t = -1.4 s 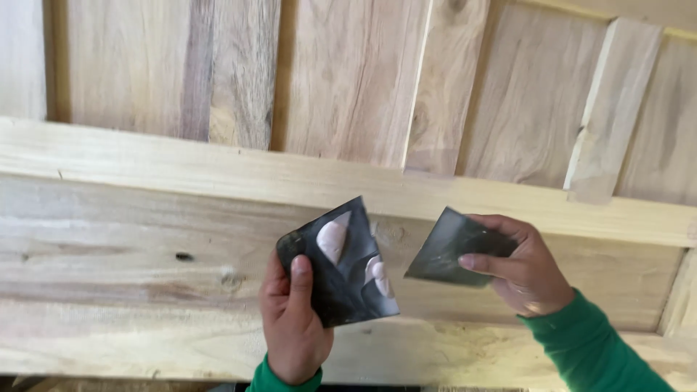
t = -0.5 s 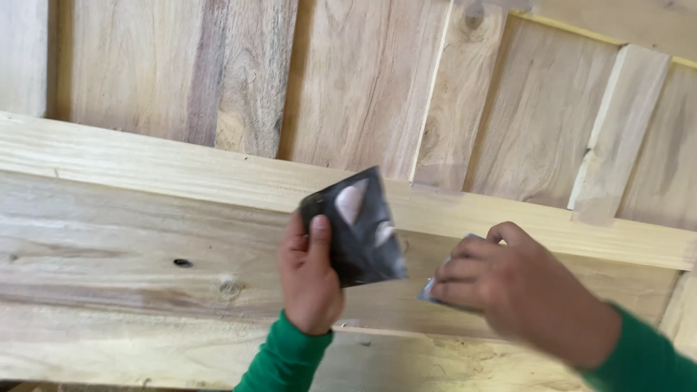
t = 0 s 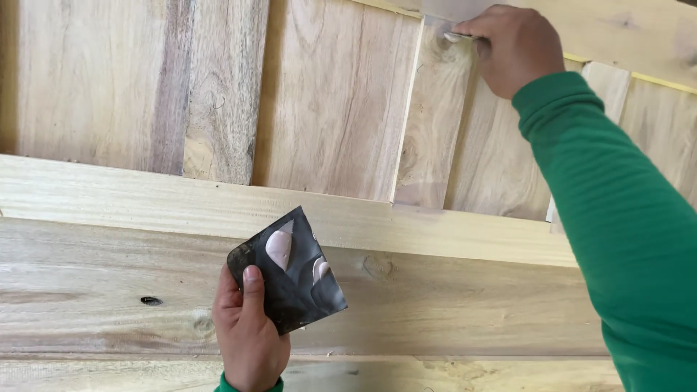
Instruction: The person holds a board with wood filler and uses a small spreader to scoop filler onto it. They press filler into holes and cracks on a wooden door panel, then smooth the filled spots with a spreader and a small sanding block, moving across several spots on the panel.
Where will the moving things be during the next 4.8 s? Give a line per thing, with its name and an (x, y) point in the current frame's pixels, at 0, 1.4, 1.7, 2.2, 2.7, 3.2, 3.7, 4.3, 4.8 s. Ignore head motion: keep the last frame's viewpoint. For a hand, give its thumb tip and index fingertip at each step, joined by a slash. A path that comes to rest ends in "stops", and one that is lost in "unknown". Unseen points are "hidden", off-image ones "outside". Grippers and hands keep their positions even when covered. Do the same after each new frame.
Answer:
dark square metal filler board: (289, 272) (273, 307) (141, 350) outside outside outside (8, 293) outside outside
small gray metal spreader: (466, 36) (335, 280) (196, 325) (166, 227) (118, 125) (159, 127) (159, 111) (134, 120) (188, 125)
left hand: (249, 267)/(260, 243) (221, 297)/(237, 265) (96, 351)/(118, 310) outside outside outside outside outside outside
right hand: (482, 44)/(465, 37) (356, 323)/(325, 331) (225, 351)/(166, 354) (183, 253)/(159, 264) (141, 154)/(128, 167) (185, 149)/(160, 168) (189, 141)/(165, 158) (172, 141)/(134, 165) (225, 150)/(182, 168)

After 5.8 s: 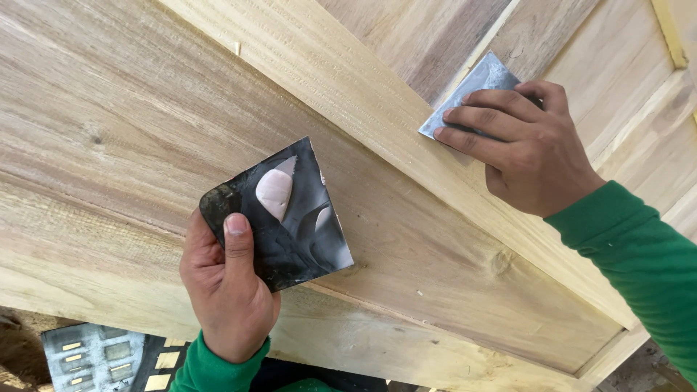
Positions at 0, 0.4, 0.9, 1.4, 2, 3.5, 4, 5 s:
dark square metal filler board: (279, 216) (280, 216) (315, 218) (314, 231) (290, 206) (278, 200) (283, 200) (303, 242)
small gray metal spreader: (479, 101) (494, 126) (441, 257) (445, 239) (454, 172) (528, 2) (436, 103) (418, 255)
left hand: (236, 216)/(248, 187) (233, 217)/(245, 185) (266, 208)/(278, 176) (269, 213)/(292, 180) (249, 202)/(256, 174) (234, 189)/(252, 171) (239, 188)/(257, 167) (263, 232)/(280, 202)
right hand: (488, 147)/(442, 135) (506, 169)/(457, 158) (451, 305)/(437, 311) (466, 267)/(451, 252) (467, 199)/(448, 188) (541, 23)/outside (454, 116)/(427, 93) (398, 317)/(370, 283)

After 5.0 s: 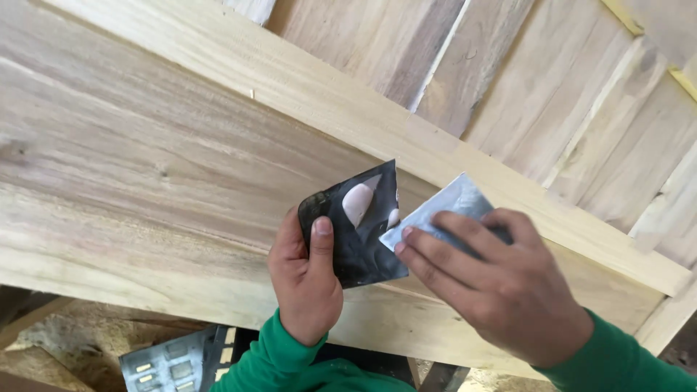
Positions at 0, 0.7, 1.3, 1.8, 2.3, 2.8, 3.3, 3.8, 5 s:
dark square metal filler board: (354, 226) (352, 228) (359, 229) (358, 244) (148, 315) outside outside outside outside
small gray metal spreader: (448, 221) (527, 68) (546, 83) (493, 251) (293, 202) outside outside outside outside
left hand: (323, 220)/(332, 199) (322, 224)/(330, 208) (329, 227)/(335, 208) (316, 241)/(323, 210) (51, 267)/(99, 216) outside outside outside outside
right hand: (440, 277)/(410, 248) (534, 97)/(496, 95) (576, 86)/(526, 97) (508, 267)/(516, 207) (303, 249)/(281, 258) outside outside outside outside

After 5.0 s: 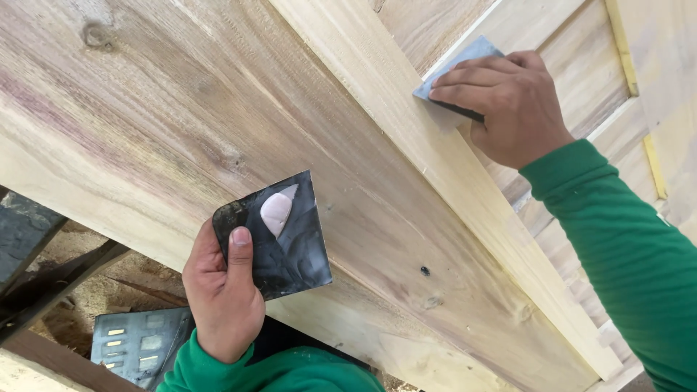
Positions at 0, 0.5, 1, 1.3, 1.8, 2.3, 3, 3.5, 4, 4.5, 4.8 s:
dark square metal filler board: (274, 237) (285, 234) (412, 320) outside outside outside outside outside (270, 362) (271, 370) (283, 363)
small gray metal spreader: (464, 79) (506, 132) (451, 369) (521, 336) outside outside outside (443, 347) (428, 325) (448, 309) (453, 319)
left hand: (241, 229)/(251, 209) (251, 226)/(261, 205) (382, 298)/(401, 270) (411, 374)/(428, 347) outside/(435, 391) outside/(401, 373) outside outside/(383, 375) (247, 364)/(257, 342) (248, 371)/(261, 348) (256, 364)/(267, 341)
right hand: (469, 108)/(437, 93) (506, 155)/(476, 149) outside (517, 359)/(501, 357) outside outside outside (439, 361)/(441, 342) (425, 339)/(419, 318) (441, 331)/(423, 314) (452, 337)/(429, 322)

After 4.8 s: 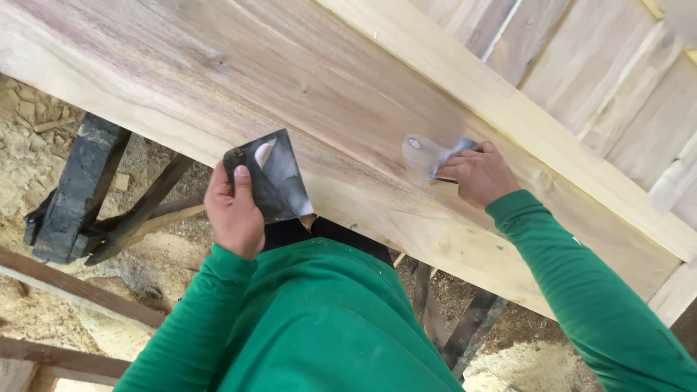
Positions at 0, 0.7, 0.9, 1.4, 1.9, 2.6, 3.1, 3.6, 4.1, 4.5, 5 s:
dark square metal filler board: (269, 177) (391, 175) (359, 140) (328, 104) (270, 74) (264, 77) (269, 95) (393, 130) (414, 117) (416, 115) (373, 107)
small gray metal spreader: (454, 160) (433, 187) (435, 188) (427, 148) (412, 143) (434, 96) (461, 128) (460, 155) (584, 170) (533, 125) (454, 202)
left hand: (241, 167)/(247, 154) (361, 146)/(378, 133) (332, 128)/(341, 109) (308, 94)/(315, 80) (243, 54)/(253, 41) (233, 58)/(244, 45) (237, 76)/(247, 58) (365, 107)/(380, 88) (389, 91)/(401, 72) (393, 88)/(406, 70) (349, 92)/(355, 76)
right hand: (464, 179)/(435, 175) (437, 200)/(431, 188) (435, 202)/(437, 175) (429, 170)/(407, 152) (399, 158)/(405, 125) (431, 117)/(411, 113) (469, 147)/(448, 145) (443, 190)/(446, 182) (597, 168)/(609, 153) (530, 146)/(513, 117) (457, 216)/(437, 206)

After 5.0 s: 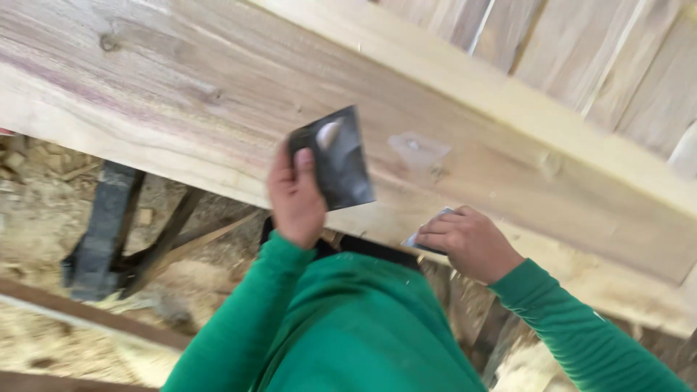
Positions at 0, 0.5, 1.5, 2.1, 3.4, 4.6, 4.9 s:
dark square metal filler board: (332, 159) (320, 253) (355, 287) (375, 272) (400, 271) (125, 241) (119, 237)
small gray metal spreader: (431, 232) (456, 166) (449, 161) (468, 258) (520, 147) (204, 88) (227, 97)
left hand: (306, 150)/(311, 134) (292, 257)/(293, 240) (330, 296)/(328, 279) (346, 284)/(343, 268) (364, 292)/(360, 266) (103, 249)/(101, 238) (102, 246)/(97, 234)
right hand: (437, 245)/(416, 238) (468, 187)/(443, 178) (463, 169)/(440, 174) (497, 260)/(479, 271) (529, 158)/(516, 117) (232, 92)/(213, 105) (257, 106)/(222, 117)

